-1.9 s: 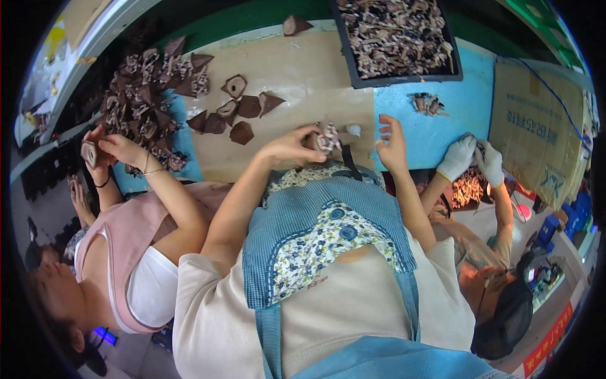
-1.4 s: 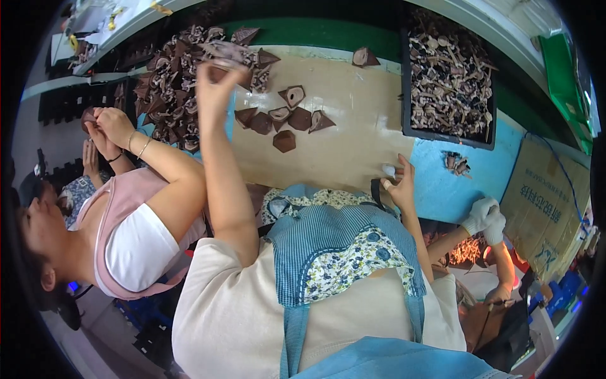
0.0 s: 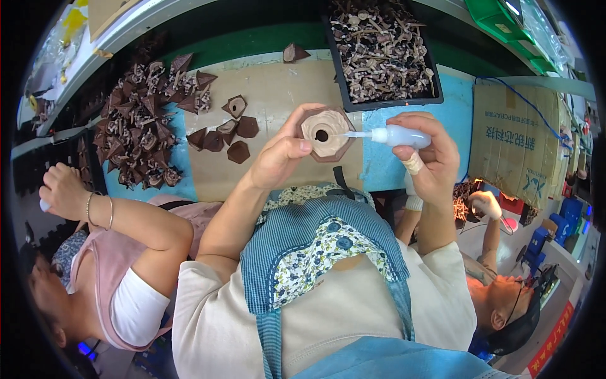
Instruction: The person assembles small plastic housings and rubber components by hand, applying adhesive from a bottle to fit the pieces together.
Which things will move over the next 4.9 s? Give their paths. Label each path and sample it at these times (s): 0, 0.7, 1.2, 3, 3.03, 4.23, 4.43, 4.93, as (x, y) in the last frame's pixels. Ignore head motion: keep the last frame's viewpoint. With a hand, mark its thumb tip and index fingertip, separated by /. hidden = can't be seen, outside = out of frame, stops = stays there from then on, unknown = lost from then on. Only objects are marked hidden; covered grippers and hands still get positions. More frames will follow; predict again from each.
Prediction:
small glue bottle: (401, 137) (387, 169) (389, 140) hidden hidden hidden hidden hidden
brown faceted cone base: (326, 134) (329, 155) (311, 137) (322, 81) (325, 82) (341, 126) (354, 143) (358, 153)
small plastic figurine: hidden hidden hidden (409, 115) (409, 119) (404, 135) (391, 147) (375, 168)
left hand: (311, 147)/(325, 104) (349, 192)/(348, 127) (332, 170)/(317, 123) (356, 115)/(299, 60) (355, 120)/(310, 61) (360, 168)/(346, 105) (371, 178)/(364, 116) (371, 186)/(372, 129)
right hand: (391, 150)/(401, 123) (388, 178)/(390, 158) (379, 152)/(383, 133) (398, 125)/(410, 109) (395, 131)/(408, 113) (393, 150)/(404, 125) (378, 158)/(388, 136) (377, 176)/(383, 161)

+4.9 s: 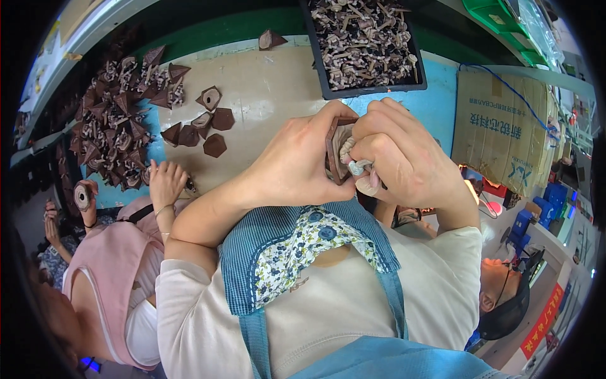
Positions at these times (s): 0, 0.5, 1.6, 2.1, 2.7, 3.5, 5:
small glue bottle: hidden hidden (341, 129) (378, 134) (382, 146) (382, 133) (331, 133)
brown faceted cone base: (341, 151) (334, 143) hidden (253, 113) (253, 113) hidden hidden
small plastic figurine: (360, 166) (354, 129) (257, 127) (257, 127) (257, 127) hidden hidden
brown faceted cone base: (271, 40) (271, 40) (275, 79) (310, 128) (316, 132) (336, 109) (320, 62)
left hand: (355, 182)/(355, 121) (344, 182)/(356, 129) (262, 63)/(271, 67) (336, 164)/(324, 101) (345, 171)/(329, 107) (326, 151)/(315, 91) (334, 100)/(265, 87)
right hand: (361, 172)/(369, 158) (363, 145)/(351, 120) (333, 140)/(330, 124) (373, 147)/(381, 120) (381, 156)/(385, 130) (375, 144)/(381, 121) (353, 133)/(345, 121)

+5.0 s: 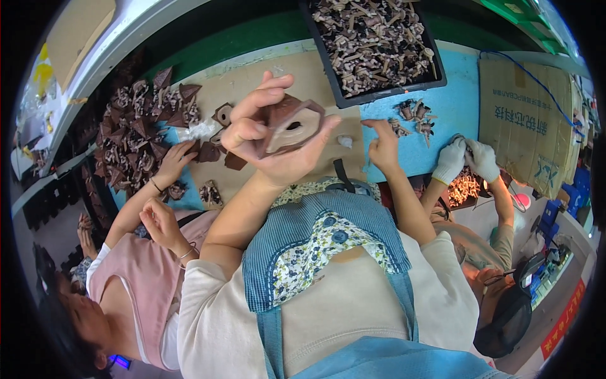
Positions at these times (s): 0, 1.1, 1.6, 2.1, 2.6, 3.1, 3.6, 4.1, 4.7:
brown faceted cone base: (289, 128) (287, 108) (311, 94) (297, 132) (286, 134) (296, 124) (298, 133) (344, 157) (352, 175)
small plastic figurine: hidden (359, 77) (361, 72) (357, 137) (357, 132) (361, 141) (369, 131) (380, 171) (369, 195)
left hand: (338, 122)/(262, 125) (324, 136)/(292, 88) (350, 114)/(315, 74) (343, 156)/(320, 107) (346, 151)/(317, 116) (349, 144)/(326, 115) (349, 170)/(317, 108) (365, 198)/(356, 127) (364, 208)/(369, 149)
right hand: (373, 137)/(363, 125) (348, 89)/(362, 77) (354, 83)/(365, 64) (378, 149)/(374, 98) (349, 151)/(368, 102) (346, 152)/(377, 130) (365, 151)/(368, 115) (367, 180)/(378, 166) (371, 201)/(368, 192)

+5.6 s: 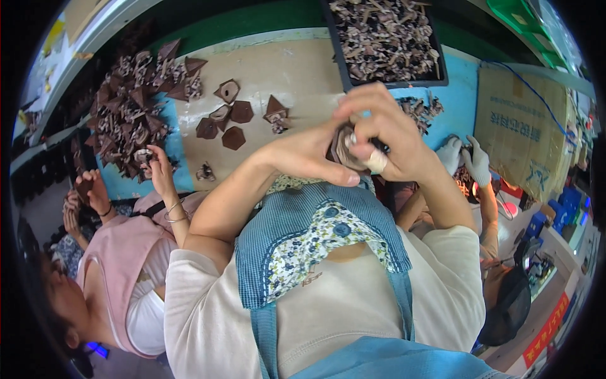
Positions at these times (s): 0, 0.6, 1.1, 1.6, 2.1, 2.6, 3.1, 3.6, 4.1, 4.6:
small glue bottle: (348, 128) (348, 128) (353, 124) (423, 107) (414, 157) (406, 159) (398, 124) (350, 127) stops
brown faceted cone base: (345, 148) (311, 131) stops
small plastic figurine: (365, 142) (308, 144) stops
brown faceted cone base: (227, 91) (227, 91) (229, 91) (324, 105) (348, 138) (345, 137) (325, 125) (311, 60) (300, 52) (292, 52)
left hand: (356, 175)/(363, 123) (280, 104)/(268, 98) (230, 90)/(220, 84) (313, 95)/(330, 83) (363, 184)/(366, 113) (362, 186)/(368, 117) (346, 162)/(331, 107) (315, 91)/(300, 39) (338, 64)/(277, 45) (323, 92)/(291, 34)
right hand: (352, 141)/(362, 126) (369, 142)/(358, 117) (351, 130)/(353, 117) (410, 116)/(416, 90) (405, 169)/(416, 144) (404, 170)/(411, 147) (387, 136)/(390, 114) (365, 130)/(357, 114) (357, 52)/(378, 55) (386, 65)/(396, 49)

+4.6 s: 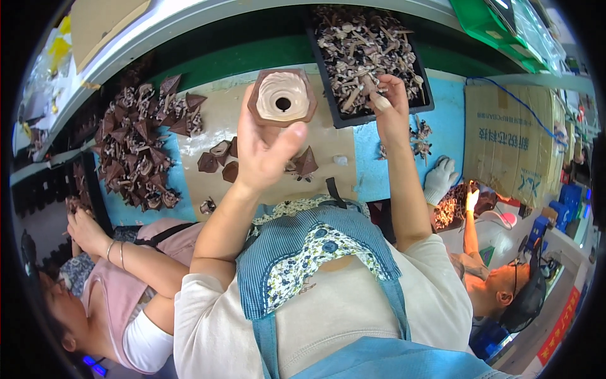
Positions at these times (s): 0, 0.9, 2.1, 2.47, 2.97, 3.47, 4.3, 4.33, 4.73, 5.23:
small glue bottle: (341, 160) hidden hidden hidden hidden hidden (348, 153) (353, 151) (397, 147) (380, 178)
brown faceted cone base: (282, 98) (319, 133) (357, 155) (357, 166) (339, 166) (299, 141) stops
small plastic figurine: (371, 87) (369, 146) (370, 173) (374, 180) (354, 165) (304, 125) stops
brown faceted cone base: (239, 145) (239, 145) (239, 145) (239, 145) (239, 145) (239, 145) (279, 134) (282, 135) (314, 151) (327, 159)
left hand: (311, 131)/(282, 77) (356, 152)/(339, 121) (370, 191)/(366, 126) (369, 199)/(376, 139) (333, 196)/(365, 154) (284, 137)/(268, 120) (236, 125)/(276, 116) (237, 126)/(279, 115) (288, 134)/(324, 133) (348, 195)/(336, 132)
right hand: (372, 96)/(381, 79) (354, 156)/(366, 135) (379, 174)/(384, 159) (375, 186)/(379, 170) (380, 154)/(353, 153) (382, 165)/(375, 151) (347, 159)/(349, 148) (350, 157)/(352, 145) (386, 153)/(387, 132) (378, 183)/(389, 156)

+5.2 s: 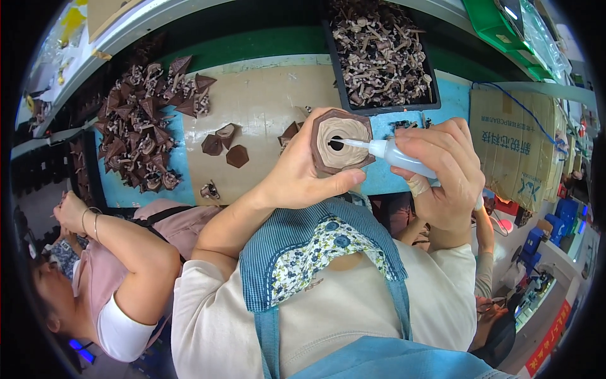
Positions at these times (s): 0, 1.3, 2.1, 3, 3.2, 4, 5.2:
small glue bottle: (401, 155) (346, 154) (346, 154) hidden hidden hidden hidden
brown faceted cone base: (342, 142) (303, 91) (310, 74) (329, 127) (335, 116) (335, 119) (369, 168)
small plastic figurine: hidden hidden (386, 87) (381, 135) (386, 141) (392, 128) (383, 179)
left hand: (360, 180)/(351, 118) (323, 109)/(299, 72) (337, 111)/(300, 58) (371, 151)/(347, 111) (376, 147)/(353, 110) (378, 145)/(360, 112) (379, 196)/(388, 137)
right hand: (393, 167)/(405, 140) (361, 153)/(354, 141) (396, 94)/(385, 80) (370, 153)/(373, 131) (375, 147)/(387, 126) (391, 140)/(392, 118) (393, 193)/(395, 176)

